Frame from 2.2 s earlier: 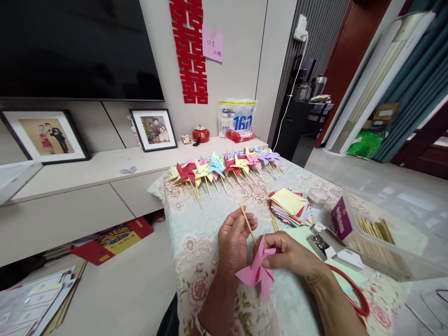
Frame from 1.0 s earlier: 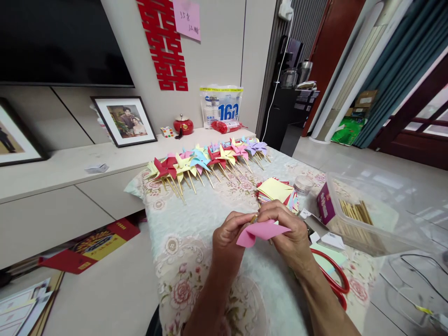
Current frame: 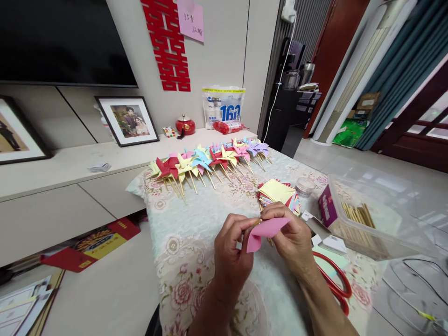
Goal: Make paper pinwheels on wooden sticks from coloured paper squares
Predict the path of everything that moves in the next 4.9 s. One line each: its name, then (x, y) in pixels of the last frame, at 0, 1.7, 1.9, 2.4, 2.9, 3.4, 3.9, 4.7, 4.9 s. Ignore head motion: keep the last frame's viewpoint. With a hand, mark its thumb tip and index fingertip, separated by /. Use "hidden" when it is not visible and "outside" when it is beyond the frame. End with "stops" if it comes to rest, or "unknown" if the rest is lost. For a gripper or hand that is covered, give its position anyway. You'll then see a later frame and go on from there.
pink paper pinwheel: (265, 231) (252, 219) (253, 219) (257, 222) (245, 214) (260, 214) (245, 214) (239, 212) (243, 211)
left hand: (253, 231)/(262, 222) (257, 237)/(256, 235) (255, 238)/(256, 233) unknown
right hand: (265, 221)/(262, 220) (265, 213)/(255, 209) (266, 214)/(255, 210) (257, 216)/(259, 217) (264, 212)/(261, 209) (259, 213)/(261, 217) (265, 210)/(262, 211) (252, 218)/(250, 213) (249, 220)/(253, 216)

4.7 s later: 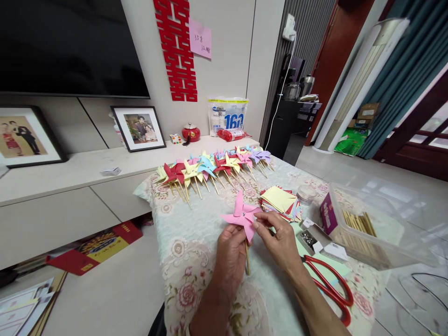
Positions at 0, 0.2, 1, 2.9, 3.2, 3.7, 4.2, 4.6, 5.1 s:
pink paper pinwheel: (243, 217) (246, 216) (229, 203) (253, 157) stops
wooden stick: (246, 251) (247, 251) (239, 225) (260, 169) stops
left hand: (253, 229)/(249, 219) (255, 229)/(251, 220) (240, 214)/(235, 211) (257, 221)/(255, 215) (257, 220)/(256, 213) stops
right hand: (254, 223)/(253, 218) (252, 225)/(256, 221) (246, 230)/(245, 239) (262, 170)/(264, 170) (278, 184)/(276, 186) (290, 204)/(282, 193) (280, 211)/(278, 192) (281, 204)/(278, 194) (294, 193)/(287, 191)

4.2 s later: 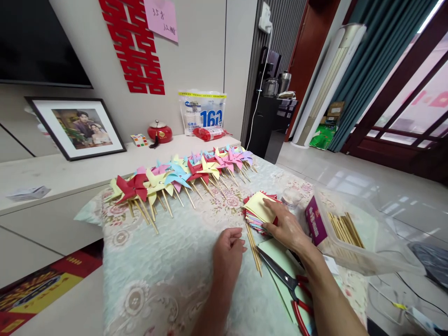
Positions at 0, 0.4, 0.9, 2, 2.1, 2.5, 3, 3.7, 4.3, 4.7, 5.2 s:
yellow paper square: (260, 206) (259, 206) (263, 209) outside (235, 335) outside outside outside outside outside (235, 331)
left hand: (241, 241)/(242, 231) (242, 242)/(242, 232) (243, 242)/(243, 233) outside outside outside outside outside outside outside outside
right hand: (267, 223)/(263, 200) (268, 216)/(264, 202) (281, 204)/(274, 201) outside outside/(239, 325) outside/(242, 304) outside/(239, 314) outside/(239, 327) outside/(240, 319) (259, 330)/(246, 311) (259, 330)/(246, 313)

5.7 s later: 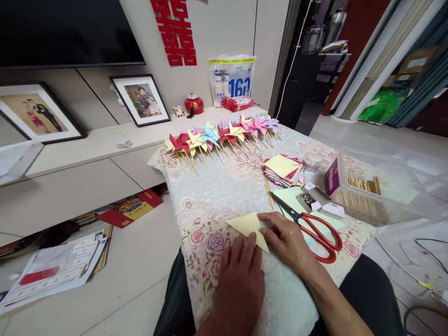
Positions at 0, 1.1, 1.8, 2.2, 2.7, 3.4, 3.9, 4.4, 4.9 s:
left hand: (257, 266)/(262, 249) (239, 267)/(253, 248) (239, 255)/(247, 237) (237, 251)/(247, 236) (237, 251)/(244, 236) (243, 254)/(245, 239) (249, 263)/(247, 241) stops
right hand: (264, 228)/(258, 218) (257, 237)/(253, 240) (253, 228)/(256, 235) (254, 227)/(257, 233) (253, 226)/(257, 232) (255, 228)/(252, 226) (251, 233)/(251, 229) (252, 234)/(251, 229) (257, 228)/(252, 228)

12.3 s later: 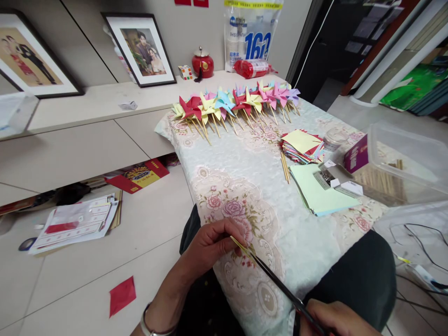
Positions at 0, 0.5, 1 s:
yellow paper square: (242, 246) (243, 247) (255, 251)
left hand: (240, 241)/(244, 245) (244, 246)/(247, 250) (251, 245)/(254, 246)

